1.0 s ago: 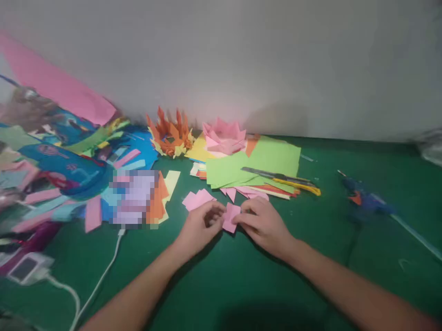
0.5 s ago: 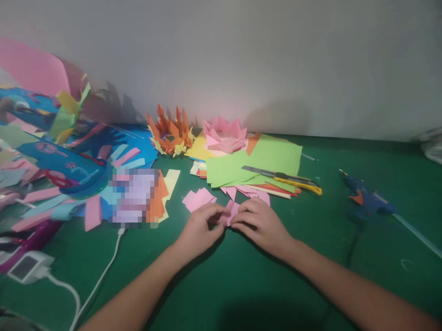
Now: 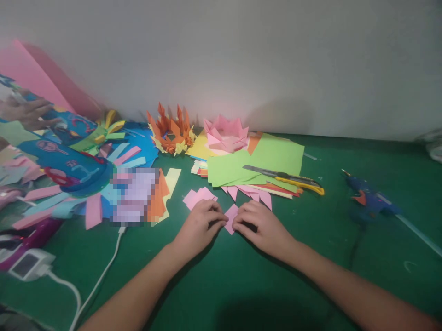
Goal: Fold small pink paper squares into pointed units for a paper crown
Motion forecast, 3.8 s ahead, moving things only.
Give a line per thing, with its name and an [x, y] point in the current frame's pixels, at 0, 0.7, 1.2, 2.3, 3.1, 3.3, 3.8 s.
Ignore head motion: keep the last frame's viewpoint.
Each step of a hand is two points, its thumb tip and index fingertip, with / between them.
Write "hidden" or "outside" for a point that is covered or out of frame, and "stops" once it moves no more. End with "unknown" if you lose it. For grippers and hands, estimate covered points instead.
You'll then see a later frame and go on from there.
right hand: [248, 226]/[248, 234] [245, 233]/[246, 234] [245, 233]/[245, 235] [249, 229]/[245, 231] [252, 234]/[245, 230] stops

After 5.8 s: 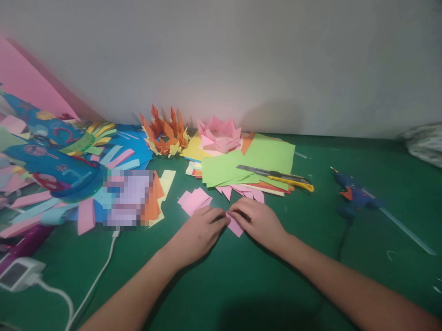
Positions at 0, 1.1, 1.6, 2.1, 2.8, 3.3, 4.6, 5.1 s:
right hand: [247, 215]/[245, 219] [247, 216]/[242, 218] [248, 219]/[244, 221] [250, 221]/[244, 220] [247, 218]/[247, 219] [247, 217]/[249, 221] [249, 222]/[249, 225] [250, 225]/[256, 229]

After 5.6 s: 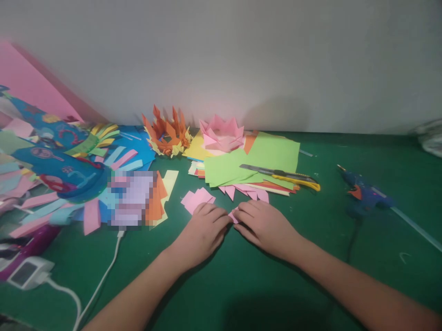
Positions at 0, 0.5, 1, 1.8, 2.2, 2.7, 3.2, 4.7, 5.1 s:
left hand: [240, 230]/[247, 227] [239, 230]/[247, 228] [239, 230]/[246, 228] [233, 224]/[244, 228] [233, 223]/[244, 227] [238, 226]/[247, 229] [189, 191]/[171, 178] [242, 225]/[244, 225] [242, 222]/[244, 222]

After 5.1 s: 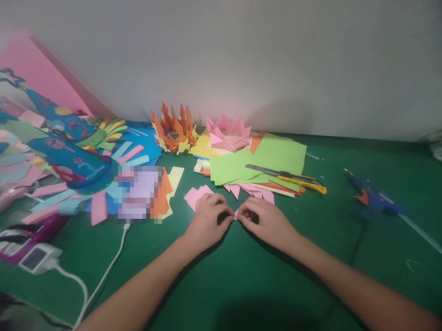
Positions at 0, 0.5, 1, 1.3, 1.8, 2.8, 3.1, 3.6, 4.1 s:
left hand: [247, 220]/[248, 220] [248, 219]/[247, 220] [247, 220]/[249, 224] [247, 234]/[249, 236] [252, 241]/[254, 233] [264, 255]/[263, 230] stops
right hand: [255, 218]/[255, 222] [255, 218]/[255, 222] [262, 216]/[257, 222] [261, 224]/[252, 227] [262, 221]/[253, 224] [259, 213]/[251, 211] [259, 216]/[251, 213] [264, 217]/[253, 208] [261, 218]/[252, 213]

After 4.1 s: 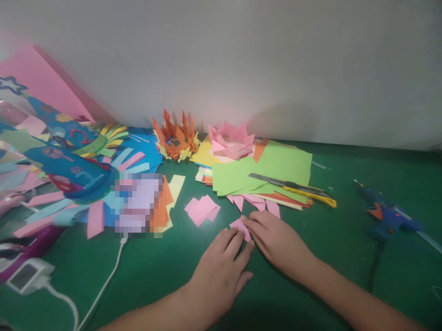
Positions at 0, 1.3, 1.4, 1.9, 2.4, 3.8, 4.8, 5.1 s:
right hand: [266, 232]/[255, 226] [260, 230]/[252, 217] [262, 230]/[253, 218] [261, 225]/[258, 229] [262, 228]/[256, 231] [264, 233]/[256, 231] stops

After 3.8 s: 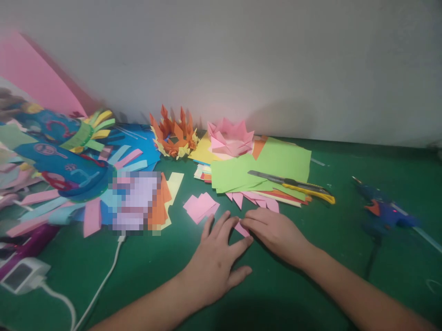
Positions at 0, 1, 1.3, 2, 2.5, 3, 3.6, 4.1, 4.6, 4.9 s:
small pink paper square: [242, 229] [241, 228] [239, 228] [236, 227] [233, 230] stops
left hand: [264, 273]/[265, 244] [265, 274]/[265, 243] [264, 272]/[265, 242] [251, 241]/[253, 247] [242, 228]/[238, 226] [244, 226]/[242, 228] [245, 223]/[243, 227] [246, 231]/[246, 230] stops
right hand: [263, 230]/[255, 228] [264, 229]/[254, 227] [264, 231]/[252, 227] [256, 236]/[250, 226] [251, 238]/[246, 230] [252, 237]/[247, 236] [252, 237]/[247, 236] [255, 236]/[248, 231] stops

